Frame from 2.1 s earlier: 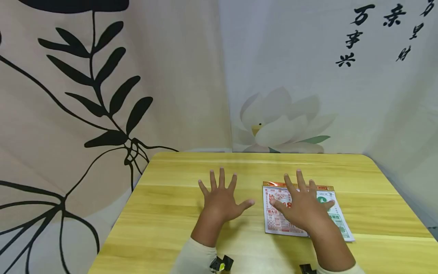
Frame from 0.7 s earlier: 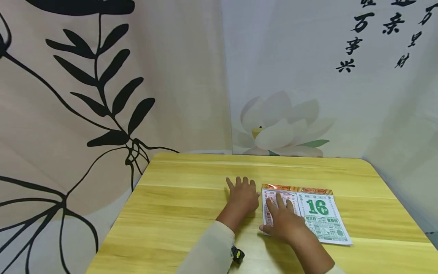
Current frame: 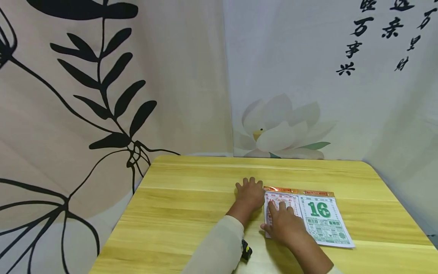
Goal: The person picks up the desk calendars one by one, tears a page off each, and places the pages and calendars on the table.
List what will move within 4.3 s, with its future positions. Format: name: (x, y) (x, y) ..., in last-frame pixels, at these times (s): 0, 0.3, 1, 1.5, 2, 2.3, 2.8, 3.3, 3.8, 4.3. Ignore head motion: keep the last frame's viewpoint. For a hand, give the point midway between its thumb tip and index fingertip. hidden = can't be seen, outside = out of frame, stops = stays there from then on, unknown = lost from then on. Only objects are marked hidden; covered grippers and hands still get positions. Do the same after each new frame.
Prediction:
tear-off calendar with green 19 page: (283, 212) (283, 212) (284, 212) (284, 212) (284, 212) (283, 211) (283, 211) (278, 210) (274, 206) (272, 202)
red 18 calendar page: (283, 215) (283, 215) (284, 215) (284, 215) (284, 215) (283, 214) (283, 214) (278, 213) (274, 209) (272, 205)
left hand: (259, 188) (261, 187) (262, 189) (265, 186) (265, 185) (266, 186) (263, 184) (258, 183) (250, 180) (246, 177)
right hand: (261, 215) (260, 219) (259, 221) (259, 221) (259, 221) (260, 221) (259, 223) (261, 224) (258, 221) (258, 218)

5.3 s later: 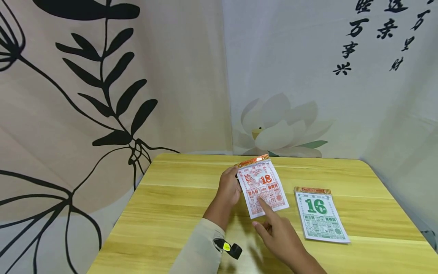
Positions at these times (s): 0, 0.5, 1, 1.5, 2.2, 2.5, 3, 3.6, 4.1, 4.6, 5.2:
tear-off calendar with green 19 page: (262, 186) (265, 188) (267, 189) (266, 189) (269, 190) (268, 193) (267, 193) (270, 193) (269, 193) stops
red 18 calendar page: (263, 189) (266, 191) (268, 191) (267, 191) (270, 189) (270, 186) (267, 186) (271, 186) (271, 189) (271, 190) (268, 189)
left hand: (233, 165) (236, 166) (241, 167) (241, 167) (243, 170) (242, 170) (241, 170) (244, 171) (242, 170) stops
right hand: (251, 209) (253, 205) (255, 202) (253, 202) (257, 199) (267, 193) (270, 190) (277, 187) (269, 192) (260, 194) (254, 196)

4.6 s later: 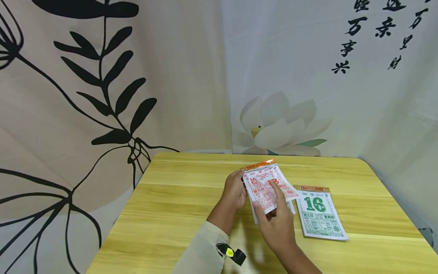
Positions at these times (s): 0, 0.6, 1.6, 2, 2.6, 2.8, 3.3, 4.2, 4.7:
tear-off calendar with green 19 page: (268, 191) (265, 190) (265, 191) (264, 191) (263, 192) (264, 192) (260, 193) (255, 193) (254, 193)
right hand: (259, 192) (253, 194) (252, 196) (251, 197) (251, 197) (251, 197) (253, 197) (264, 191) (267, 191)

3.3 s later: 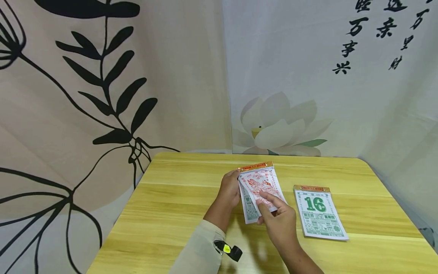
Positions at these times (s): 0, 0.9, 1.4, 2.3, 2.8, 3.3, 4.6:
tear-off calendar with green 19 page: (261, 193) (256, 193) (254, 193) (244, 193) (234, 197) (228, 199) (215, 203)
red 18 calendar page: (264, 190) (265, 189) (268, 189) (281, 195) (279, 197) (273, 196) (251, 204)
left hand: (238, 169) (235, 170) (234, 170) (223, 171) (216, 172) (211, 173) (199, 176)
right hand: (253, 197) (265, 191) (268, 191) (270, 191) (267, 190) (260, 189) (236, 202)

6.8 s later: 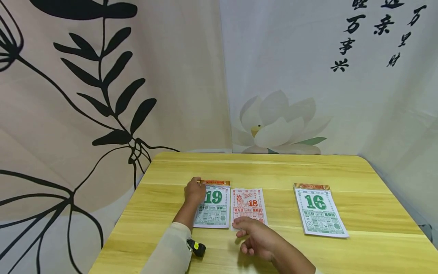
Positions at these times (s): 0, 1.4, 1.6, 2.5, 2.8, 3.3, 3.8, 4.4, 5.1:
left hand: (199, 179) (207, 180) (211, 180) (234, 183) (241, 183) (258, 185) (267, 187) (283, 186) (292, 188)
right hand: (228, 224) (243, 214) (246, 212) (275, 197) (279, 198) (282, 198) (282, 204) (285, 205) (287, 207)

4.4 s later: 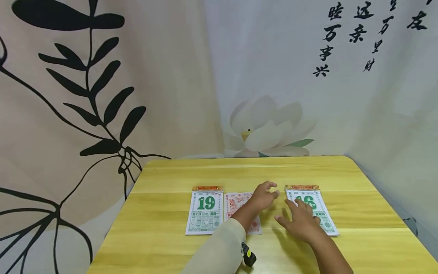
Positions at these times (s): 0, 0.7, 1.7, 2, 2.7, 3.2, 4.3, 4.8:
tear-off calendar with green 16 page: (309, 210) (309, 210) (312, 210) (312, 209) (312, 210) (311, 209) (296, 197) (286, 194)
left hand: (274, 188) (283, 189) (286, 183) (288, 183) (289, 185) (287, 184) (272, 175) (259, 174)

